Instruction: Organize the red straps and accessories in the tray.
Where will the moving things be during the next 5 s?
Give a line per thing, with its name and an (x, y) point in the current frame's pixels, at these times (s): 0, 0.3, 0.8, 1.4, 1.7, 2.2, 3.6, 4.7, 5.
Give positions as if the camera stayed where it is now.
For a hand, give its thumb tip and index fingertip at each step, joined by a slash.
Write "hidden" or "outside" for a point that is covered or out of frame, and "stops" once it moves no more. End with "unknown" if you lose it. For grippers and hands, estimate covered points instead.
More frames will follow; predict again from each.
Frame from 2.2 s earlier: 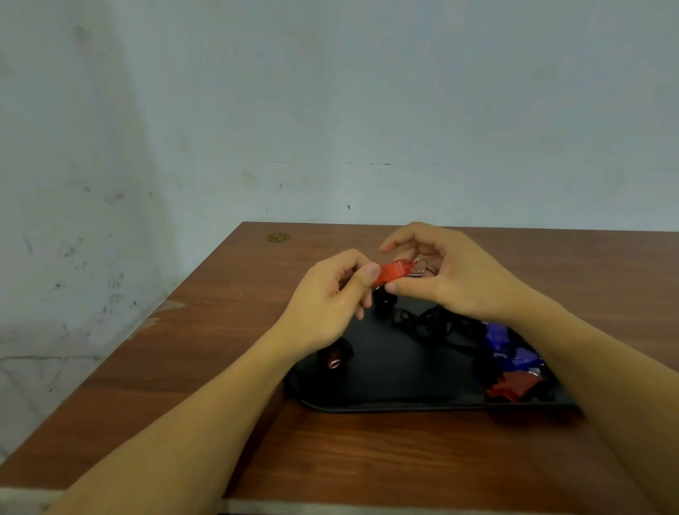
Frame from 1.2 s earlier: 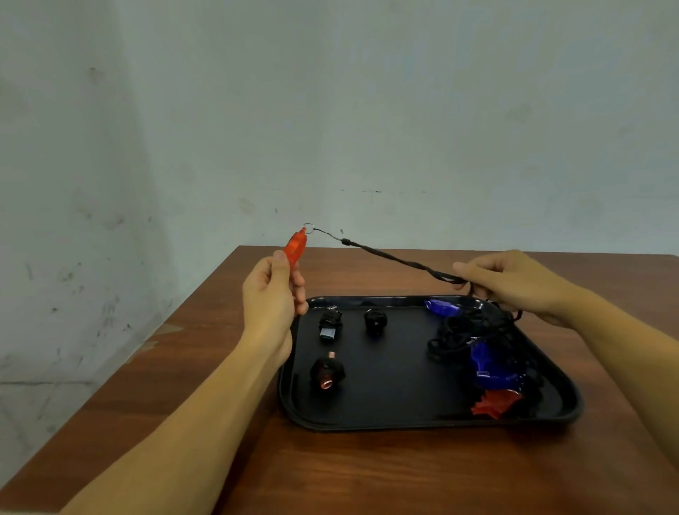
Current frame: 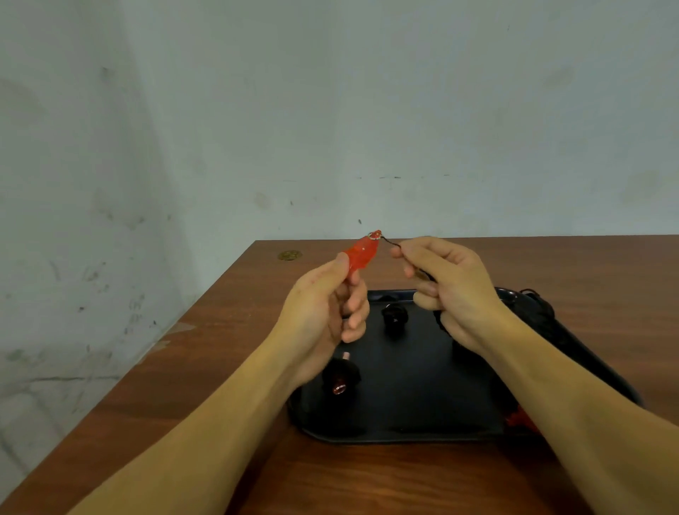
red whistle with black lanyard: (362, 252) (366, 253) (404, 306) (374, 265) (380, 292) (409, 294) (358, 238) (390, 258) (387, 259)
left hand: (347, 255)/(358, 285) (349, 257)/(354, 285) (388, 305)/(389, 304) (361, 272)/(361, 281) (376, 297)/(365, 303) (392, 295)/(388, 298) (345, 251)/(353, 253) (369, 269)/(377, 268) (370, 270)/(378, 264)
right hand: (404, 247)/(392, 256) (363, 279)/(365, 287) (387, 284)/(393, 295) (381, 281)/(380, 293) (379, 304)/(403, 323) (387, 277)/(394, 287) (366, 266)/(364, 277) (370, 301)/(377, 315) (379, 286)/(355, 274)

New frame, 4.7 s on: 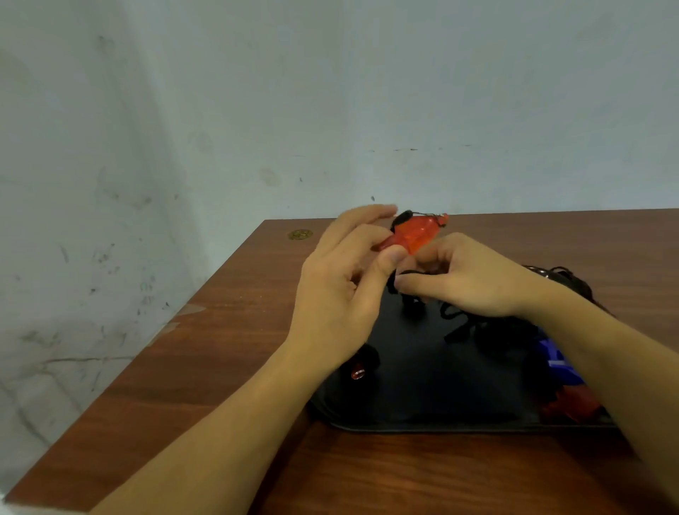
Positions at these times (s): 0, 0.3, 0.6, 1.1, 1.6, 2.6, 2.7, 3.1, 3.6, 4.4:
red whistle with black lanyard: (414, 233) (412, 232) (386, 229) (431, 253) (371, 222) (409, 233) (401, 231) (394, 229) (403, 236) (422, 287)
left hand: (391, 244)/(400, 243) (393, 245)/(400, 238) (372, 241)/(374, 236) (406, 260)/(414, 253) (360, 233)/(368, 236) (388, 248)/(401, 250) (382, 244)/(394, 238) (373, 242)/(385, 239) (386, 246)/(393, 253) (405, 285)/(394, 292)
right hand: (391, 280)/(399, 295) (402, 264)/(375, 250) (417, 232)/(417, 261) (402, 219)/(433, 246) (378, 254)/(373, 280) (401, 249)/(399, 280) (402, 249)/(399, 286) (457, 251)/(433, 249) (416, 245)/(403, 261) (428, 255)/(418, 269)

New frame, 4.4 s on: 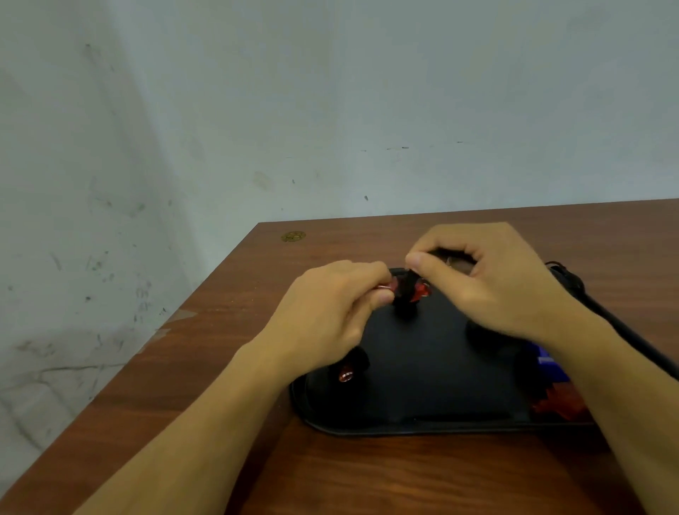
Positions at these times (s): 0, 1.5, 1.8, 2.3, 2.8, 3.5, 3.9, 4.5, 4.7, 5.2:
red whistle with black lanyard: (407, 288) (377, 253) (397, 266) (391, 239) (376, 245) (378, 249) (402, 265) (388, 265) (390, 266) (392, 275)
left hand: (390, 286)/(380, 293) (361, 258)/(360, 266) (384, 271)/(373, 277) (390, 248)/(399, 231) (397, 258)/(388, 205) (368, 240)/(403, 255) (398, 266)/(402, 237) (399, 274)/(401, 253) (403, 275)/(401, 257) (403, 284)/(397, 264)
right hand: (411, 255)/(402, 269) (396, 261)/(406, 278) (411, 245)/(397, 224) (414, 233)/(393, 218) (398, 237)/(380, 232) (397, 243)/(382, 240) (411, 234)/(407, 254) (406, 264)/(393, 258) (408, 267)/(400, 259) (414, 275)/(411, 270)

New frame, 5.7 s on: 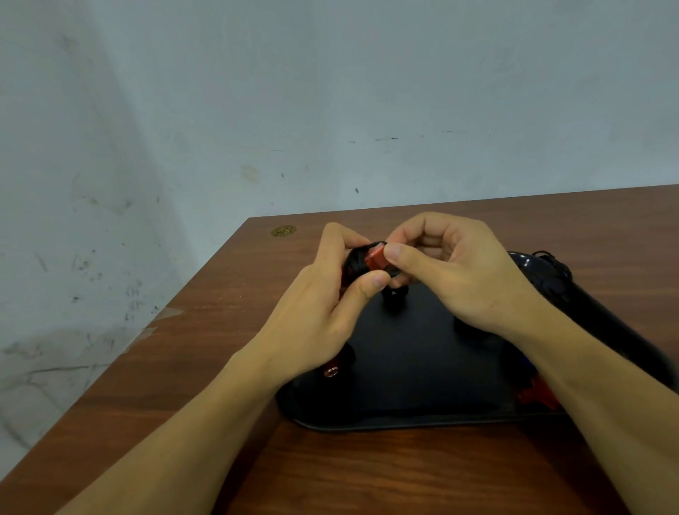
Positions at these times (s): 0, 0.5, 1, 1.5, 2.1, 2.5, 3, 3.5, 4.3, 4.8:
red whistle with black lanyard: (368, 260) (368, 265) (365, 267) (356, 262) (353, 249) (352, 254) (360, 248) (400, 218) (416, 331) (411, 333)
left hand: (386, 273)/(371, 255) (384, 277)/(380, 252) (384, 277)/(378, 253) (374, 262)/(355, 254) (364, 252)/(348, 256) (349, 228)/(340, 249) (360, 230)/(362, 221) (333, 223)/(361, 229) (335, 230)/(362, 270) (339, 234)/(363, 274)
right hand: (386, 250)/(388, 252) (387, 259)/(377, 254) (384, 257)/(379, 247) (383, 255)/(364, 250) (373, 260)/(370, 252) (368, 255)/(363, 253) (357, 282)/(362, 219) (393, 242)/(409, 193) (408, 339)/(401, 309) (396, 348)/(390, 302)

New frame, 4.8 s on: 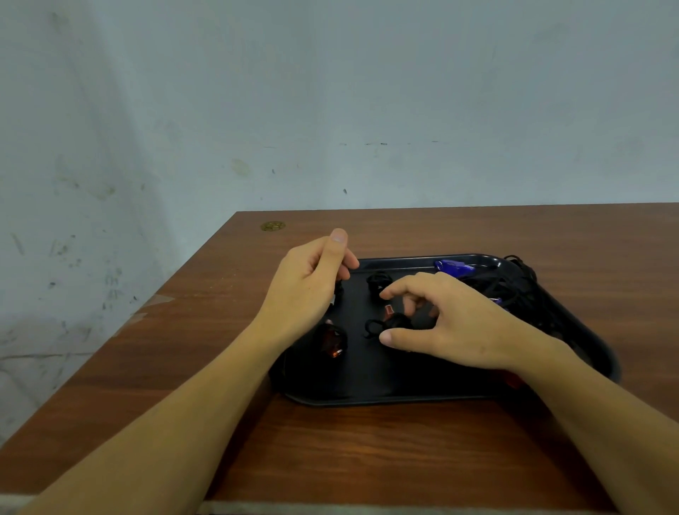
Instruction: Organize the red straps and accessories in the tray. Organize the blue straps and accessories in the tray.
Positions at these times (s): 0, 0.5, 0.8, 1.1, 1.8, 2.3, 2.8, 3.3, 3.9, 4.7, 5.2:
blue whistle with black lanyard: (454, 268) (454, 268) (455, 266) (467, 223) hidden hidden hidden hidden (497, 159) (383, 197) (373, 199)
left hand: (336, 229)/(355, 268) (344, 236)/(359, 274) (341, 234)/(355, 271) (366, 246)/(363, 263) (376, 153)/(376, 173) (380, 79)/(390, 102) (355, 108)/(352, 122) (374, 163)/(368, 160) (391, 245)/(397, 240) (370, 234)/(368, 228) (353, 228)/(351, 222)
right hand: (382, 335)/(378, 294) (455, 258)/(455, 253) (448, 268)/(450, 261) (438, 237)/(437, 225) (431, 197)/(428, 208) (486, 140)/(484, 172) (496, 157)/(471, 148) (411, 194)/(398, 212) (410, 207)/(399, 215) (383, 229)/(370, 229) (371, 244)/(357, 249)

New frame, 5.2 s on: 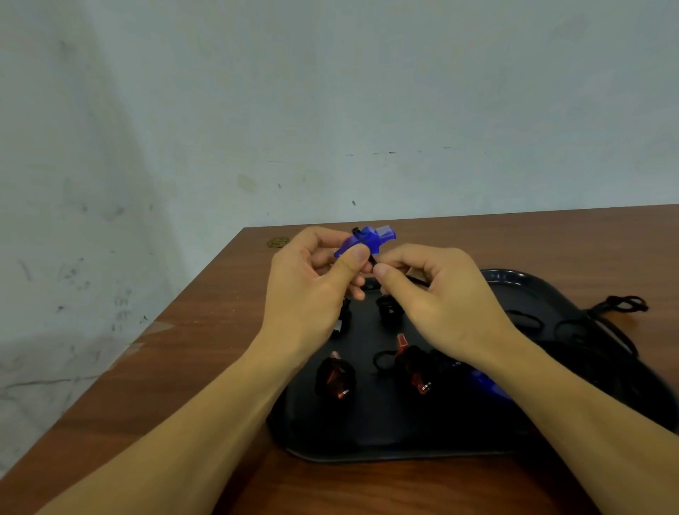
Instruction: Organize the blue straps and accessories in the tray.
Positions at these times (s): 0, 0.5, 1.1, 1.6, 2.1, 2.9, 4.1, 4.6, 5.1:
blue whistle with black lanyard: (366, 240) (391, 281) (403, 269) (369, 245) (356, 253) (413, 301) (388, 282) (405, 290) (382, 259)
left hand: (358, 251)/(355, 244) (385, 287)/(382, 271) (387, 283)/(383, 272) (362, 259)/(361, 251) (348, 262)/(343, 260) (400, 311)/(392, 299) (380, 291)/(374, 277) (391, 300)/(388, 287) (367, 275)/(369, 271)
right hand: (379, 268)/(362, 275) (397, 257)/(397, 261) (410, 250)/(411, 279) (388, 260)/(375, 264) (377, 277)/(365, 280) (403, 251)/(400, 273) (399, 255)/(400, 268) (408, 247)/(429, 285) (395, 257)/(386, 284)

